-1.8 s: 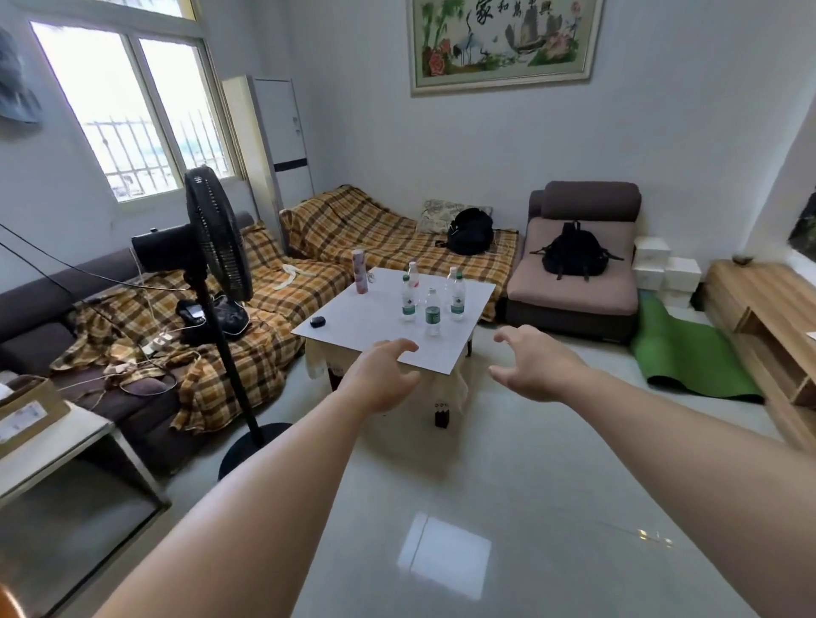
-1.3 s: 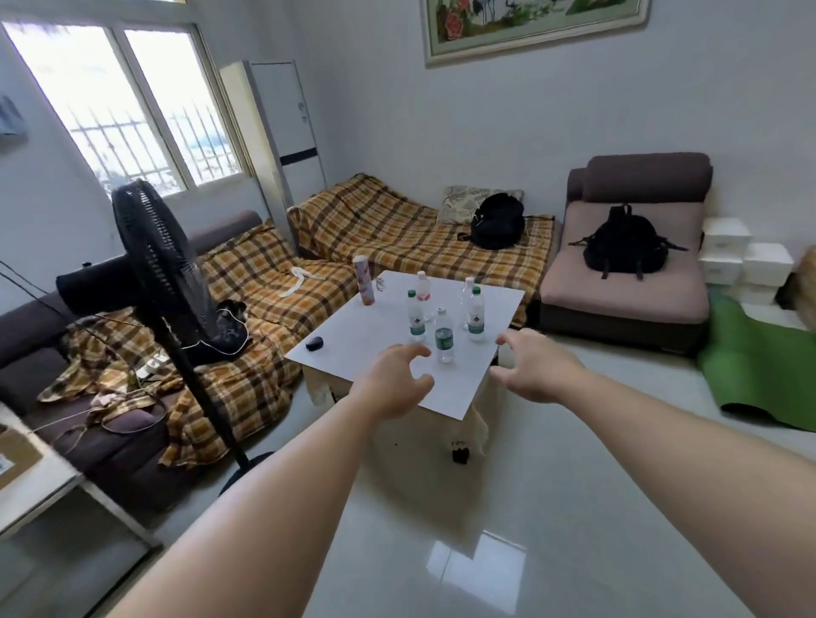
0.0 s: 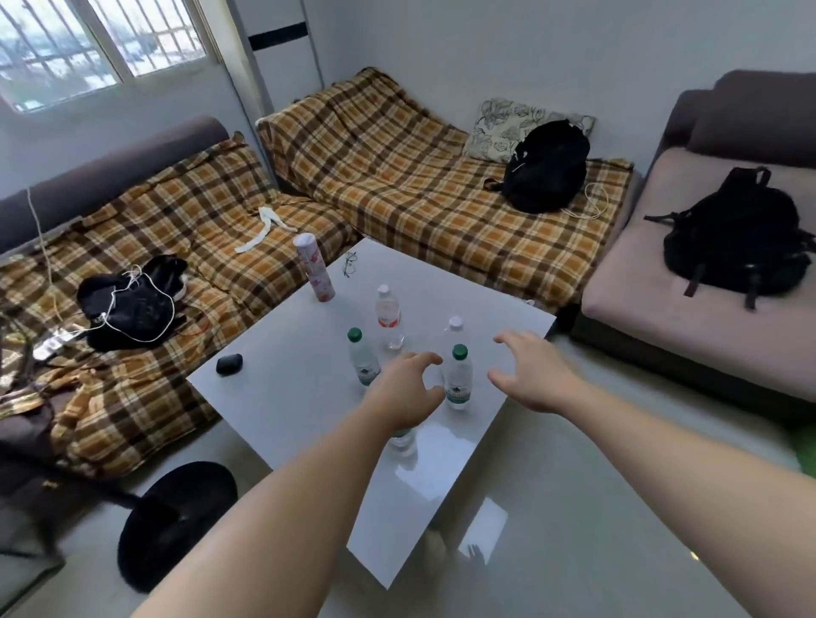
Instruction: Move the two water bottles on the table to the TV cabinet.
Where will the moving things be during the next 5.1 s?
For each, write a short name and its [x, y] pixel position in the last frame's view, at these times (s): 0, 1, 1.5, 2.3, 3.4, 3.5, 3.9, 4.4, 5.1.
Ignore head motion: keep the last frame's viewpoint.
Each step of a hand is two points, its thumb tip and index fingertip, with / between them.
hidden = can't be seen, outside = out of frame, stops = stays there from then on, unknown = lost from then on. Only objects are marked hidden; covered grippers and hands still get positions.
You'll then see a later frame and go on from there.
green-capped water bottle: [459, 378] [459, 378] [462, 371] [486, 294] outside outside outside outside hidden
clear white-capped bottle without label: [454, 338] [454, 338] [453, 343] [523, 270] outside outside outside hidden hidden
left hand: [440, 387]/[440, 358] [458, 340]/[447, 331] [468, 351]/[456, 348] [494, 278]/[491, 271] outside outside outside unknown
right hand: [487, 369]/[496, 338] [460, 314]/[453, 304] [461, 329]/[447, 329] [528, 255]/[524, 252] outside outside unknown

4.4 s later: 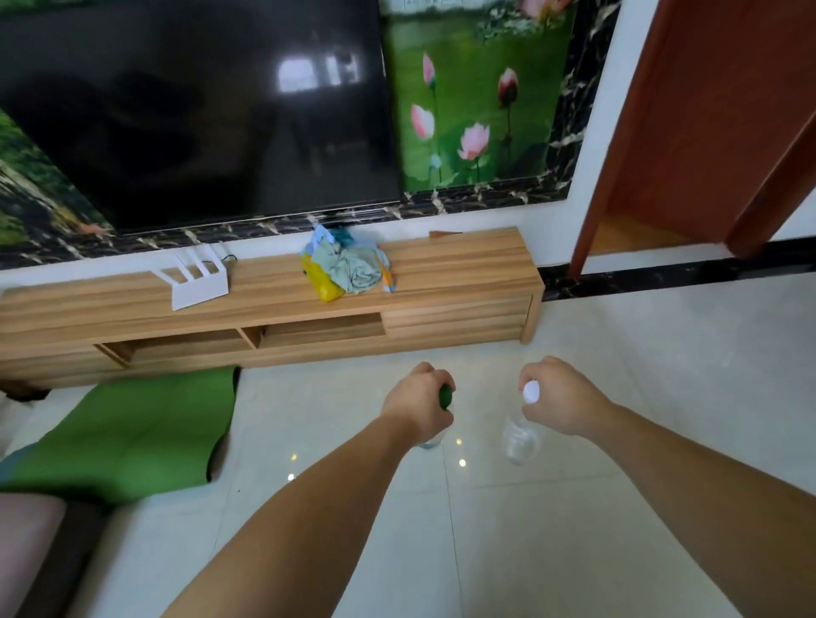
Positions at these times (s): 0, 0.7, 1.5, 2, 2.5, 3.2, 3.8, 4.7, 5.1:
green-capped water bottle: [437, 418] [454, 301] [485, 210] [480, 205] [472, 203] [471, 214] [467, 218] [474, 219] [473, 221]
clear white-capped bottle without label: [523, 426] [517, 286] [523, 205] [516, 198] [503, 191] [499, 202] [497, 222] stops
left hand: [444, 410]/[450, 386] [456, 279]/[458, 272] [489, 190]/[488, 185] [482, 181]/[476, 183] [474, 182]/[469, 183] [476, 197]/[469, 198] [478, 200]/[469, 197] stops
right hand: [531, 407]/[524, 392] [528, 263]/[525, 258] [521, 186]/[522, 180] [518, 180]/[516, 175] [507, 178]/[504, 172] [498, 185]/[499, 184] [504, 203]/[500, 203] [496, 203]/[492, 202] [498, 200]/[492, 197]

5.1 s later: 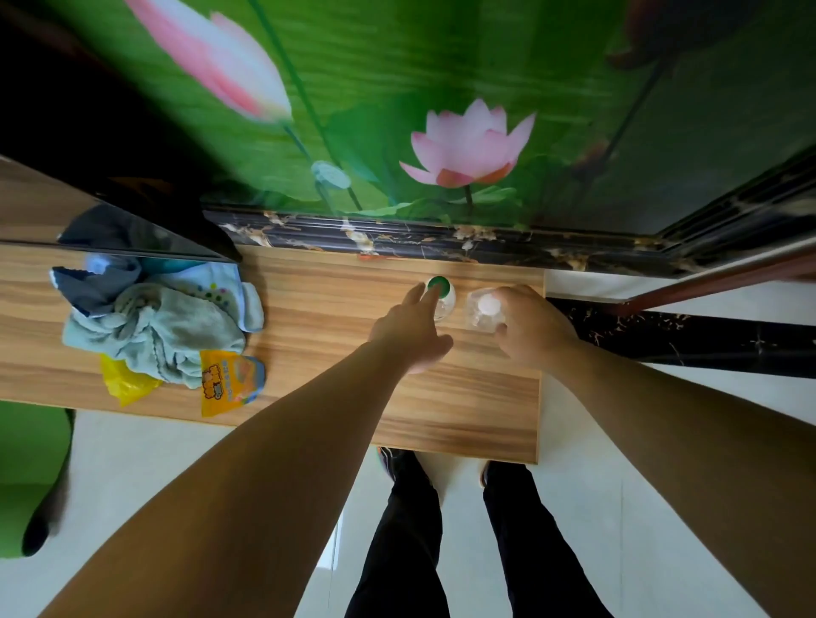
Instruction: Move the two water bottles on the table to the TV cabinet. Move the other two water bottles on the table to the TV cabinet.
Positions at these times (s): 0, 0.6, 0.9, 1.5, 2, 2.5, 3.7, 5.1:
left hand: [444, 337]/[438, 282] [296, 319]/[276, 253] outside unknown
right hand: [497, 324]/[490, 291] [433, 286]/[426, 227] [223, 527]/[204, 453] unknown

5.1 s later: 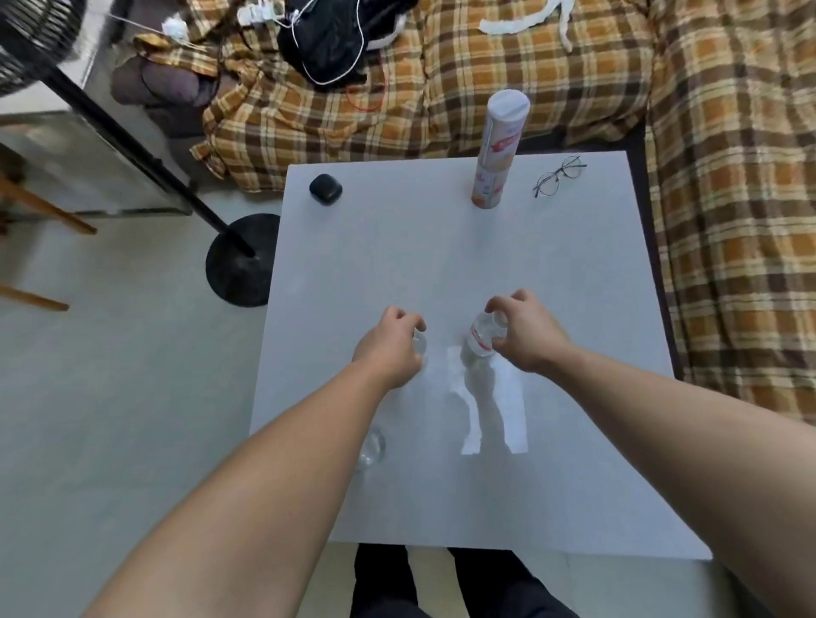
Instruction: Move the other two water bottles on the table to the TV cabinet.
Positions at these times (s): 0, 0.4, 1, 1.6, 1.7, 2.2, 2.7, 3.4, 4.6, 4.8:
green-capped water bottle: [417, 343] [417, 353] [466, 380] outside outside outside hidden hidden hidden hidden
red-labelled water bottle with white cap: [485, 334] [490, 347] [558, 425] outside outside hidden hidden hidden hidden hidden
left hand: [416, 349]/[421, 327] [406, 354]/[418, 338] [471, 381]/[489, 363] outside outside unknown
right hand: [493, 334]/[486, 311] [512, 346]/[507, 332] [591, 432]/[589, 410] outside outside unknown

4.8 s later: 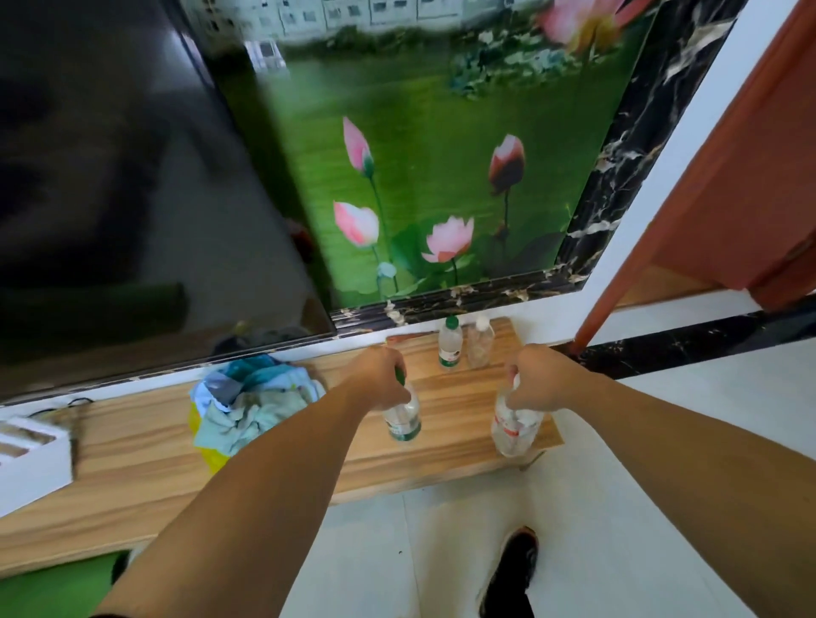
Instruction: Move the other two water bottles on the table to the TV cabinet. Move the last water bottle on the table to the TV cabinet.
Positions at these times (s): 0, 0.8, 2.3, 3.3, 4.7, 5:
green-capped water bottle: [402, 406] [439, 340] [452, 353] [452, 341] hidden hidden
red-labelled water bottle with white cap: [516, 419] [487, 346] [475, 351] [487, 334] hidden hidden
left hand: [404, 392]/[403, 377] [442, 353]/[440, 341] [459, 358]/[451, 349] [456, 293]/[452, 291] unknown
right hand: [508, 398]/[513, 387] [500, 350]/[495, 337] [484, 363]/[474, 349] [487, 293]/[482, 291] outside unknown

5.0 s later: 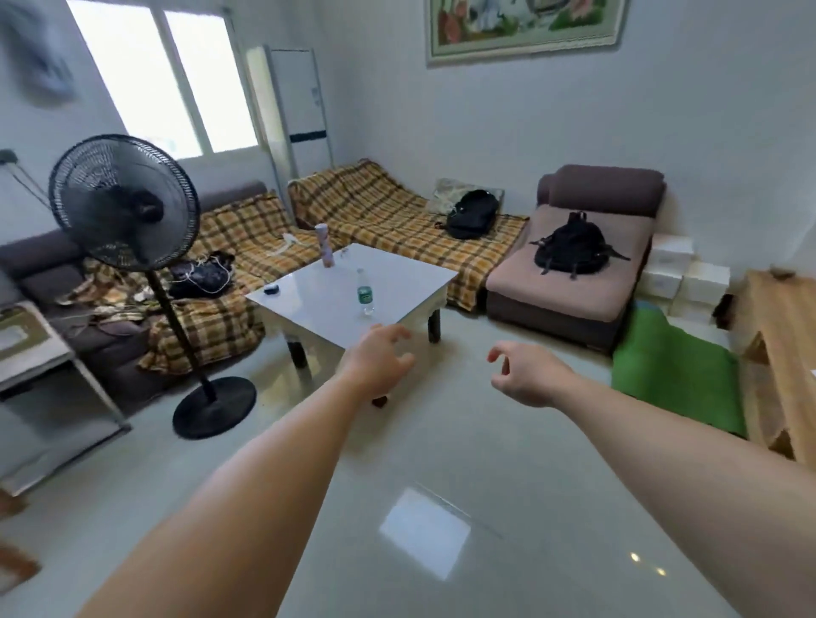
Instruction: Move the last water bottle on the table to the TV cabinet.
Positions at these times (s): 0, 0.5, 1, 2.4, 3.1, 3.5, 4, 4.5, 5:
green-labelled water bottle with white-and-green cap: [365, 293] [365, 293] [365, 293] [365, 293] [359, 293] [352, 269] [375, 266] [434, 337] [412, 485]
left hand: [409, 354]/[410, 335] [287, 335]/[290, 319] [323, 294]/[325, 288] [326, 255]/[328, 254] [318, 263]/[319, 264] [323, 244]/[326, 243] [346, 239]/[354, 237] [406, 277]/[422, 276] [432, 367]/[454, 372]
right hand: [490, 375]/[486, 359] [357, 338]/[355, 324] [360, 297]/[361, 292] [355, 259]/[358, 260] [357, 270]/[356, 272] [348, 247]/[350, 247] [368, 236]/[374, 234] [419, 298]/[427, 295] [403, 417]/[412, 429]

